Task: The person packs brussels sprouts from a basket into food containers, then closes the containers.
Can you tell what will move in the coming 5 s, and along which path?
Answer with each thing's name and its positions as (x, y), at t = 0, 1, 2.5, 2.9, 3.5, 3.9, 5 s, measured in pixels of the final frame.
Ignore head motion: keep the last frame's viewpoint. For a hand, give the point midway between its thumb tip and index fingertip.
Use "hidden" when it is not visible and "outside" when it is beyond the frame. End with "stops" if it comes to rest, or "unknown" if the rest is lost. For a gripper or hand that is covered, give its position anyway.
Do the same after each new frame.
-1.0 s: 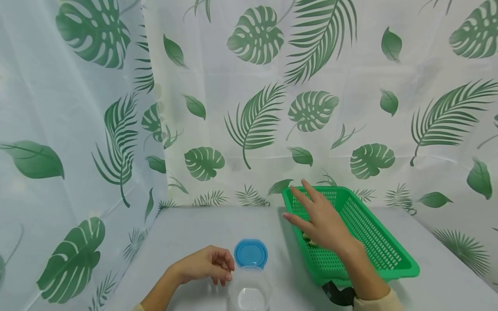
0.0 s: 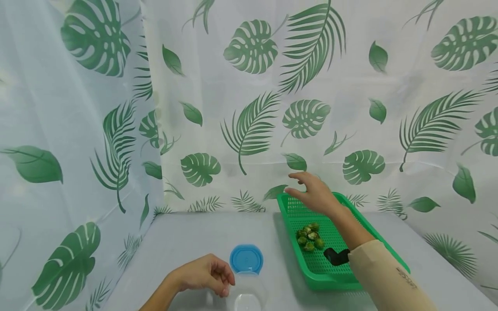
green brussels sprout: (314, 226) (314, 226) (314, 226) (315, 227) (317, 227) (318, 227) (302, 195)
right hand: (295, 182) (310, 197) (319, 219) (321, 224) (324, 226) (324, 225) (304, 198)

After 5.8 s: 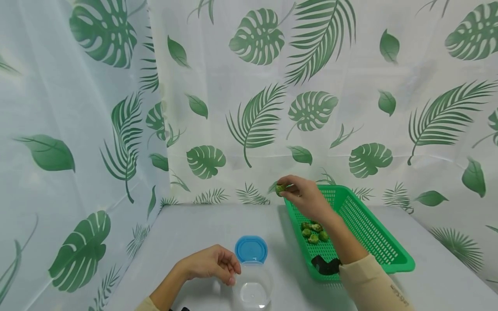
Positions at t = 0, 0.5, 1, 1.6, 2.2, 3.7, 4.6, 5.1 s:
green brussels sprout: (280, 189) (276, 201) (278, 209) (268, 223) (257, 250) (250, 281) stops
right hand: (287, 190) (283, 201) (285, 209) (274, 225) (263, 250) (259, 279) (257, 280) (257, 275)

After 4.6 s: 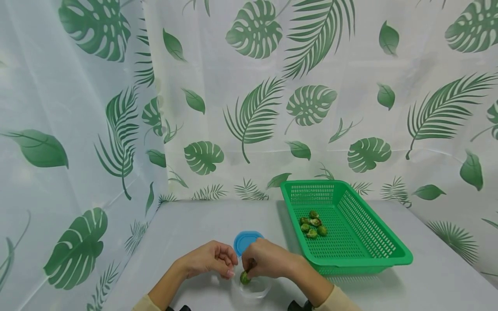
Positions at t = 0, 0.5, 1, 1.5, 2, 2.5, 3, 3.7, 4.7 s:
right hand: (256, 276) (256, 270) (257, 266) (262, 233) (271, 201) (282, 189) (295, 184) (309, 189) (317, 202)

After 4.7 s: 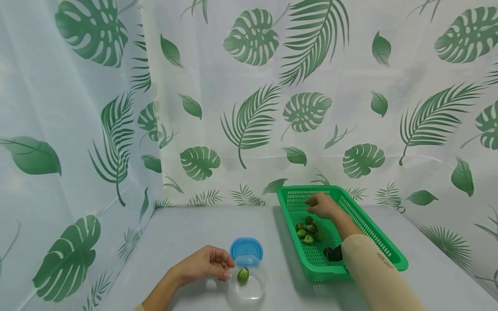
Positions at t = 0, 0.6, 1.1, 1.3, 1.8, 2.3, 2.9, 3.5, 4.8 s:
green brussels sprout: (309, 220) (309, 220) (309, 220) (309, 220) (311, 219) (312, 218) (312, 211) (308, 196) (267, 201)
right hand: (314, 207) (315, 213) (316, 219) (316, 219) (317, 220) (318, 220) (317, 213) (307, 198) (275, 204)

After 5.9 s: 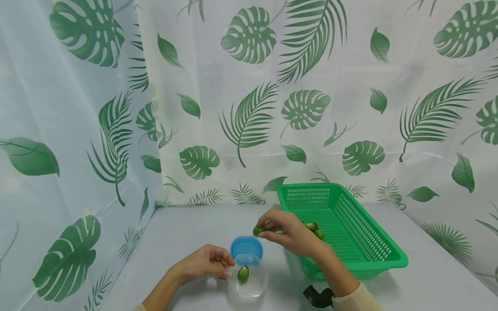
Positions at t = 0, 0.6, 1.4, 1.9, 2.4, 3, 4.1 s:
green brussels sprout: (258, 231) (255, 241) (254, 253) (252, 261) (251, 267) (252, 272) (253, 277)
right hand: (267, 232) (264, 241) (263, 254) (261, 263) (260, 268) (260, 271) (259, 265)

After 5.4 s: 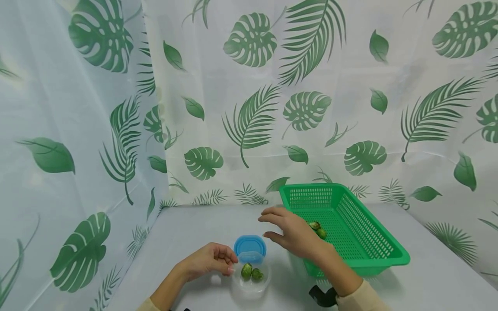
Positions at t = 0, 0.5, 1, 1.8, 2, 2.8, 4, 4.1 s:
right hand: (269, 228) (274, 210) (282, 195) (297, 191) (299, 192) (305, 201) (309, 219) (309, 220)

